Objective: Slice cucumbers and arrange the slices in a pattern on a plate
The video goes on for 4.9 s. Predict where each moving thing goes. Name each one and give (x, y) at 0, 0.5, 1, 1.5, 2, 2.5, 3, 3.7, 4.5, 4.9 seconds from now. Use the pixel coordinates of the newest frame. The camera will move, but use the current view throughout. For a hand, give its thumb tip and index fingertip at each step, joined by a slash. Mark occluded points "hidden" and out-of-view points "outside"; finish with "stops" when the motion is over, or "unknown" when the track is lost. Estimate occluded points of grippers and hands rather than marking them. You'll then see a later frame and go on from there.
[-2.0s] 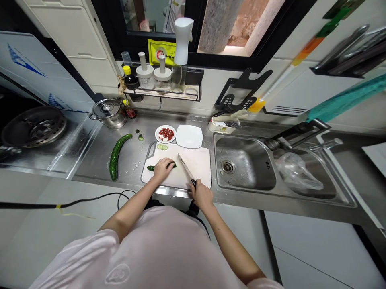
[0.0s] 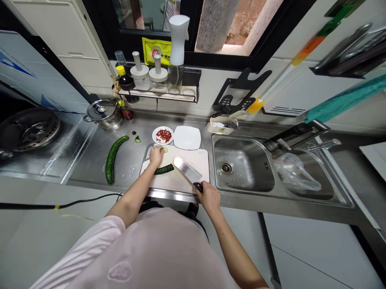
kitchen knife with black handle: (189, 173) (188, 171) (187, 171) (184, 171) (179, 170) (178, 169) (176, 169) (178, 172) stops
left hand: (163, 151)/(164, 149) (163, 152)/(165, 151) (164, 156)/(165, 154) (165, 164)/(166, 162) (166, 165)/(167, 165) (171, 168)/(172, 167) stops
right hand: (198, 187)/(201, 186) (196, 186)/(200, 186) (196, 186)/(199, 186) (192, 186)/(195, 187) (183, 180)/(187, 183) (182, 181)/(186, 183) (181, 181)/(185, 183) (184, 186)/(188, 188) (185, 187)/(189, 189) (183, 184)/(186, 186)

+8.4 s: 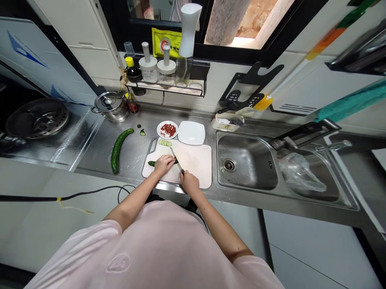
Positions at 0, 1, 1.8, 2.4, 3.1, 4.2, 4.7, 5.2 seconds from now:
kitchen knife with black handle: (177, 162) (179, 164) (179, 164) (181, 169) (179, 164) (184, 175) (185, 177) (188, 171)
right hand: (181, 174)/(184, 175) (183, 176)/(186, 178) (183, 177)/(186, 178) (186, 181)/(188, 183) (183, 176)/(186, 177) (188, 188)/(191, 190) (190, 191)/(194, 194) (195, 188)/(198, 188)

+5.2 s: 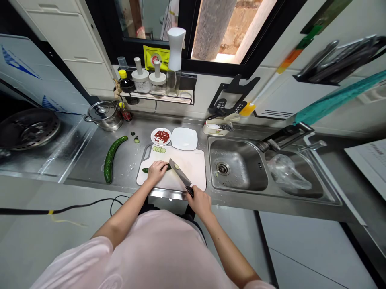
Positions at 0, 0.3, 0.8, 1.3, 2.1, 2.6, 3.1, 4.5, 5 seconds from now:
kitchen knife with black handle: (182, 176) (182, 173) (183, 174) (185, 173) (186, 173) (185, 174) (186, 174) (180, 164) (176, 167)
thin cucumber slice: (176, 166) (177, 163) (175, 165) (166, 154) (165, 151) stops
left hand: (167, 166)/(168, 164) (166, 161)/(166, 156) (174, 165)/(176, 163) (164, 156)/(164, 155) (163, 153)/(165, 151) (163, 152)/(165, 151) (163, 152)/(165, 151) (165, 165)/(166, 164) (168, 167)/(170, 166)
right hand: (189, 193)/(192, 193) (190, 190)/(193, 189) (192, 190)/(195, 188) (195, 189)/(198, 188) (195, 189)/(198, 188) (194, 190)/(196, 189) (194, 189)/(196, 189) (184, 178)/(188, 181) (181, 180)/(185, 182)

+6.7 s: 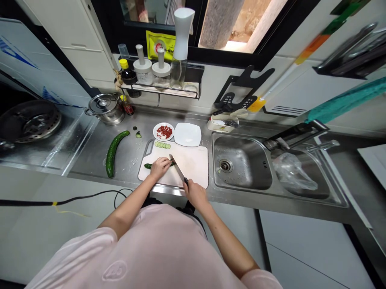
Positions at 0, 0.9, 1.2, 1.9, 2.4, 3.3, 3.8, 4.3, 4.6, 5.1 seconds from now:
right hand: (185, 183)/(188, 185) (183, 183)/(187, 185) (181, 180)/(185, 181) (181, 180)/(184, 182) (183, 184)/(187, 185) (182, 183)/(185, 185) (180, 180)/(183, 181) (179, 180)/(182, 181) (182, 185)/(185, 186) (179, 178)/(182, 179)

